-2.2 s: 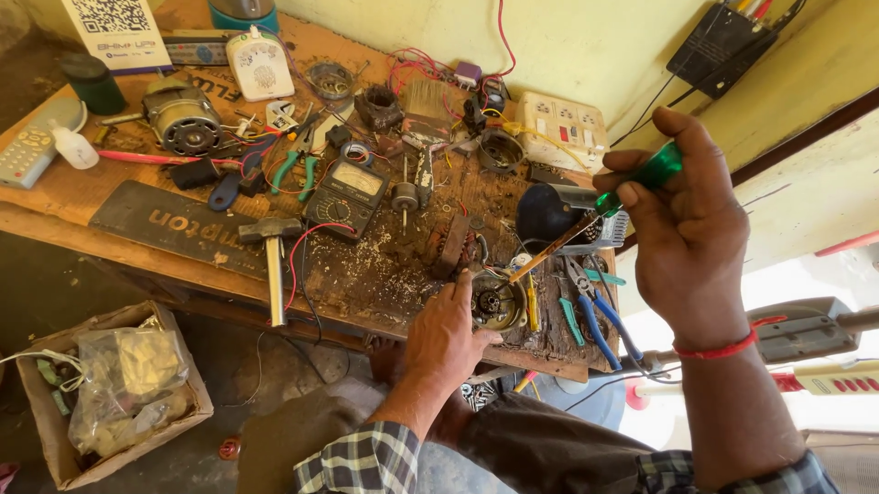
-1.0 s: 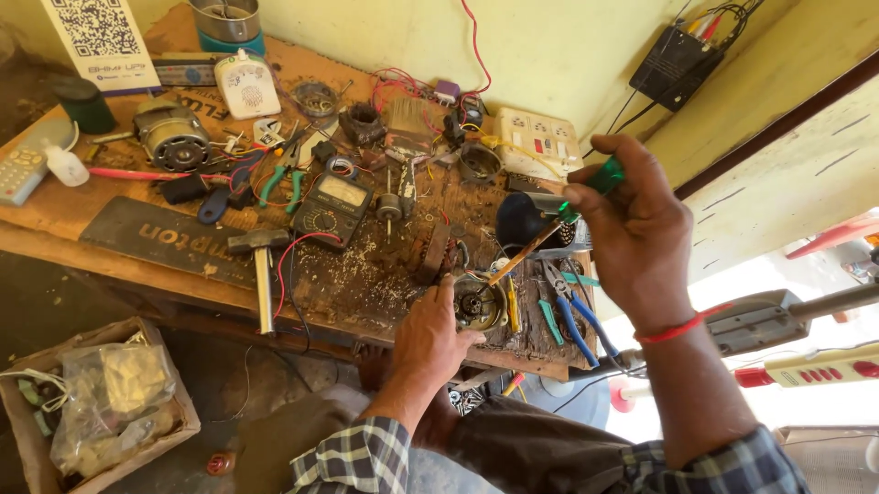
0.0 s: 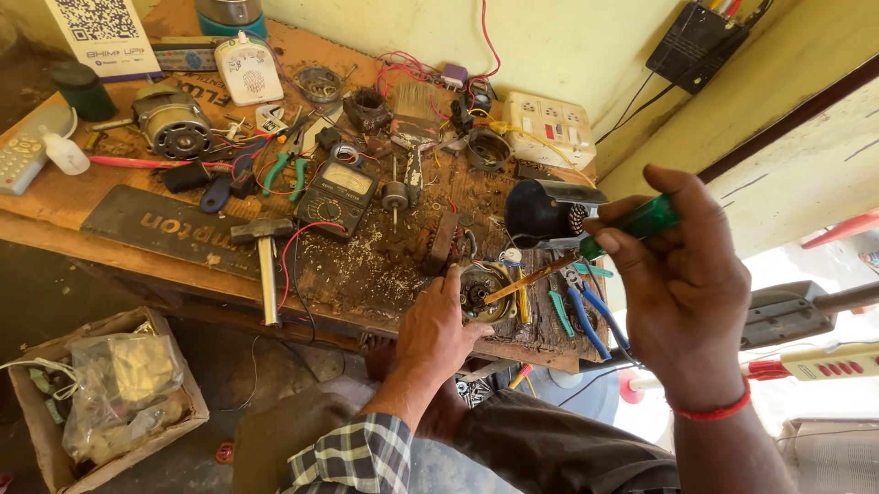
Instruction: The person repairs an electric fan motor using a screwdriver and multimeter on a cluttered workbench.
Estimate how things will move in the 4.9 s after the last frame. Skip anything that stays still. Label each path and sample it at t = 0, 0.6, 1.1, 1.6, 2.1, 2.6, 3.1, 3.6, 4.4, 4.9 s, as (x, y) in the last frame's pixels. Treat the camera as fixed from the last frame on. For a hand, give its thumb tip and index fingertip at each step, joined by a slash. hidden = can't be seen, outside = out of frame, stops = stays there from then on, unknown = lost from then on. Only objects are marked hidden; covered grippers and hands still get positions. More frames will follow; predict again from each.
green-handled screwdriver: (580, 254) (577, 256) (574, 300) (550, 255) (537, 258) (534, 256) (529, 252) (535, 259) (540, 249) (528, 245)
right hand: (609, 232)/(652, 170) (610, 239)/(641, 180) (607, 303)/(631, 251) (581, 243)/(595, 180) (555, 241)/(569, 178) (548, 229)/(566, 182) (554, 236)/(562, 182) (553, 238)/(577, 150) (554, 218)/(572, 167) (548, 231)/(550, 174)

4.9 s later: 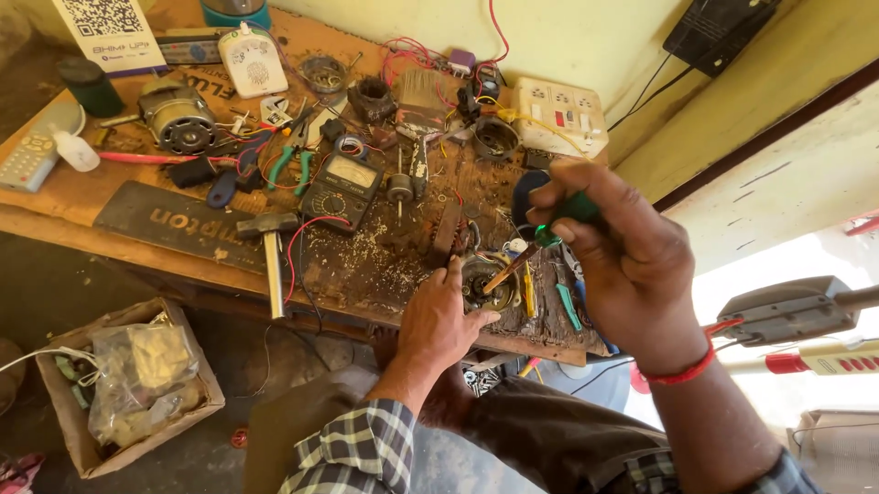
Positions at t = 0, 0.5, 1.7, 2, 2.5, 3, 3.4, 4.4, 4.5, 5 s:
green-handled screwdriver: (538, 243) (544, 245) (574, 232) (564, 230) (566, 230) (543, 236) (525, 210) (591, 230) stops
right hand: (560, 228)/(562, 169) (566, 220)/(574, 162) (615, 208)/(649, 144) (601, 206)/(627, 145) (609, 207)/(634, 149) (578, 218)/(578, 165) (545, 190)/(545, 136) (622, 214)/(665, 152) (619, 216)/(661, 153) (625, 212)/(673, 150)

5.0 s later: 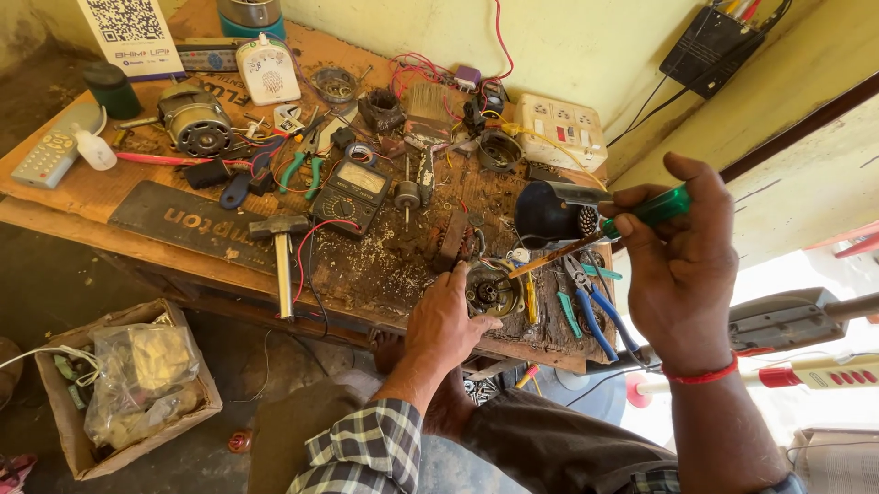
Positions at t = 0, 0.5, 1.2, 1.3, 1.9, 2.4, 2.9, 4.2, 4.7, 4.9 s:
green-handled screwdriver: (600, 235) (618, 228) (621, 221) (622, 220) (584, 209) (578, 210) (626, 244) (620, 254) (606, 248) (593, 248)
right hand: (628, 220)/(674, 161) (644, 207)/(695, 165) (646, 190)/(705, 153) (647, 186)/(710, 150) (619, 185)/(633, 125) (601, 175)/(620, 128) (660, 216)/(714, 166) (660, 233)/(709, 189) (650, 237)/(680, 168) (628, 230)/(649, 168)

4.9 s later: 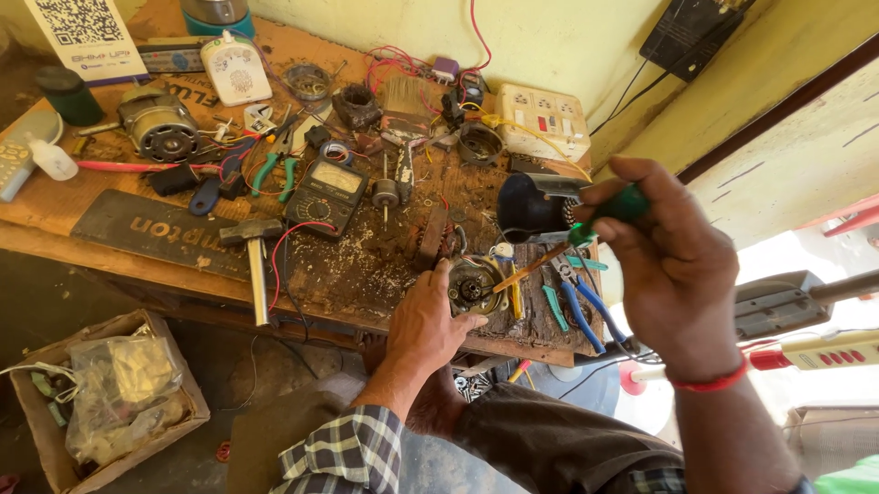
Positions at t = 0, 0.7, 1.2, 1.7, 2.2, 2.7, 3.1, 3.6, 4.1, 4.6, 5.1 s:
green-handled screwdriver: (570, 243) (547, 238) (559, 242) (571, 265) (571, 262) (577, 261) (583, 263) (557, 257) (525, 243) (656, 282) (685, 371)
right hand: (605, 223)/(623, 158) (562, 224)/(569, 175) (578, 210)/(611, 165) (595, 249)/(653, 197) (594, 245)/(652, 197) (600, 244)/(659, 198) (609, 247)/(667, 201) (576, 238)/(617, 180) (541, 225)/(558, 167) (721, 276)/(763, 254) (744, 413)/(752, 411)

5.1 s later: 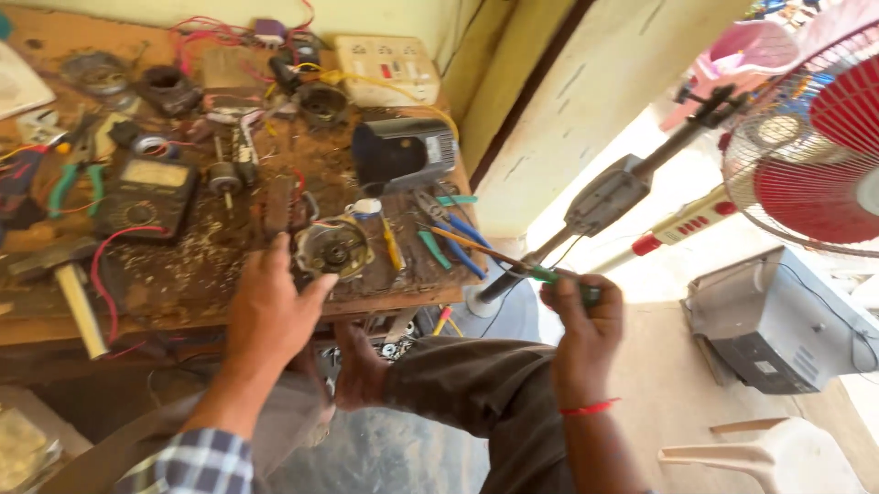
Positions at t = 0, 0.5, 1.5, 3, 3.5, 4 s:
green-handled screwdriver: (515, 262) (444, 293) (420, 257) stops
left hand: (332, 279)/(281, 234) (318, 269)/(272, 236) (279, 266)/(248, 240) (302, 344)/(278, 345) (305, 349)/(289, 346) (299, 351)/(281, 350)
right hand: (569, 282)/(577, 279) (467, 361)/(454, 316) (422, 432)/(414, 413) (415, 454)/(405, 434) (422, 455)/(410, 434) (412, 444)/(404, 427)

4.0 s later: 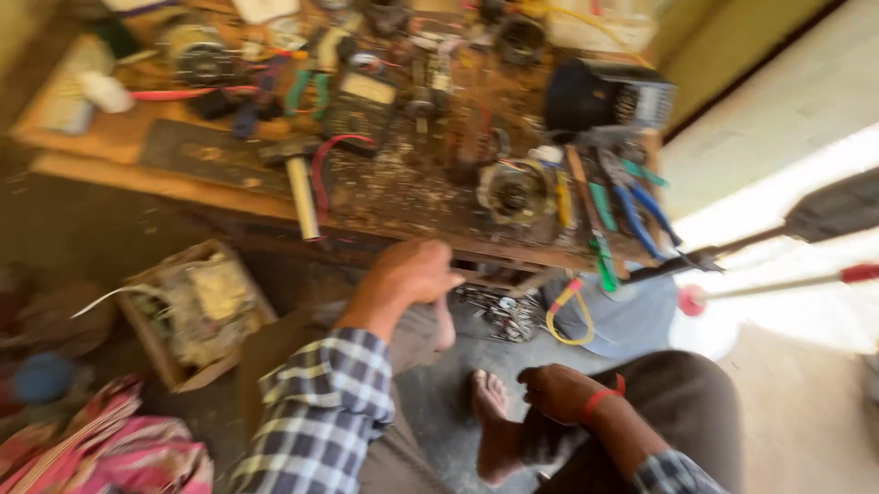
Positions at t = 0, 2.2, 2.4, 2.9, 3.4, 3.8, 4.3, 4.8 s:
small amber oil bottle with red nozzle: hidden (306, 264) (380, 235) (517, 263) (571, 239) (567, 217) (561, 212) (554, 208)
left hand: (458, 280)/(439, 273) (280, 269)/(276, 269) (331, 213)/(326, 212) (494, 204)/(490, 220) (487, 196)/(480, 229) (484, 193)/(490, 227) (478, 195)/(484, 222) (478, 195)/(485, 222)

